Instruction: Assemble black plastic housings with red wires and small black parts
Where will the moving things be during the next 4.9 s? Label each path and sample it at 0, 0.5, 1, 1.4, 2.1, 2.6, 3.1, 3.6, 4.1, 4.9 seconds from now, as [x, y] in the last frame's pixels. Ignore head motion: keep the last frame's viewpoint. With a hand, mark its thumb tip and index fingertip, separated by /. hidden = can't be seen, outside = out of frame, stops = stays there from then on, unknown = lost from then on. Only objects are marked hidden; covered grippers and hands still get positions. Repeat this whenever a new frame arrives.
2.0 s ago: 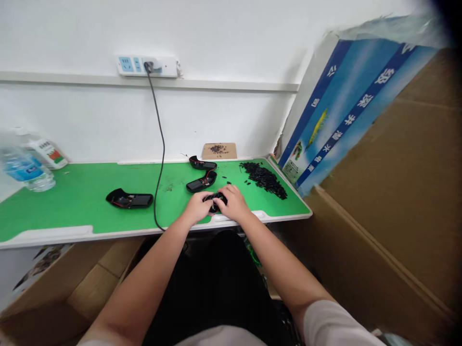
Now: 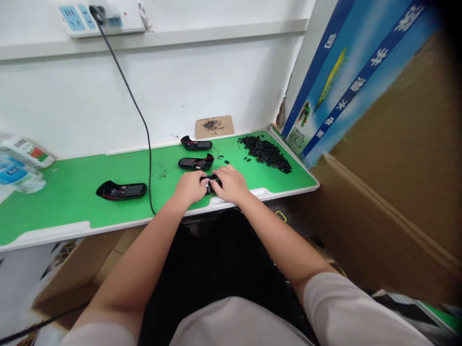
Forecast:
left hand: [206, 179]/[206, 176] [206, 179]/[207, 176] [206, 179]/[207, 176] [207, 180]/[208, 177] [209, 180]/[207, 179] [206, 181]/[204, 183] [206, 183]/[203, 186] stops

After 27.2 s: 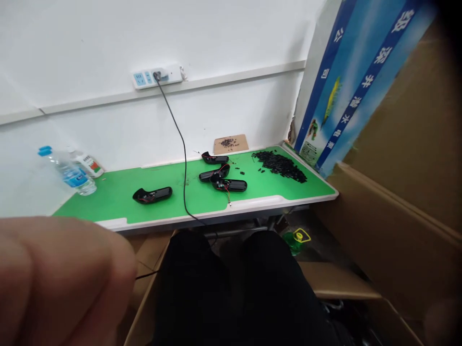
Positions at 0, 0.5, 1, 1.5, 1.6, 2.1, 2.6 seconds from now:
black plastic housing with red wires: [230, 185] [230, 185] [230, 185] [225, 175] [227, 174] [222, 175] [236, 183]

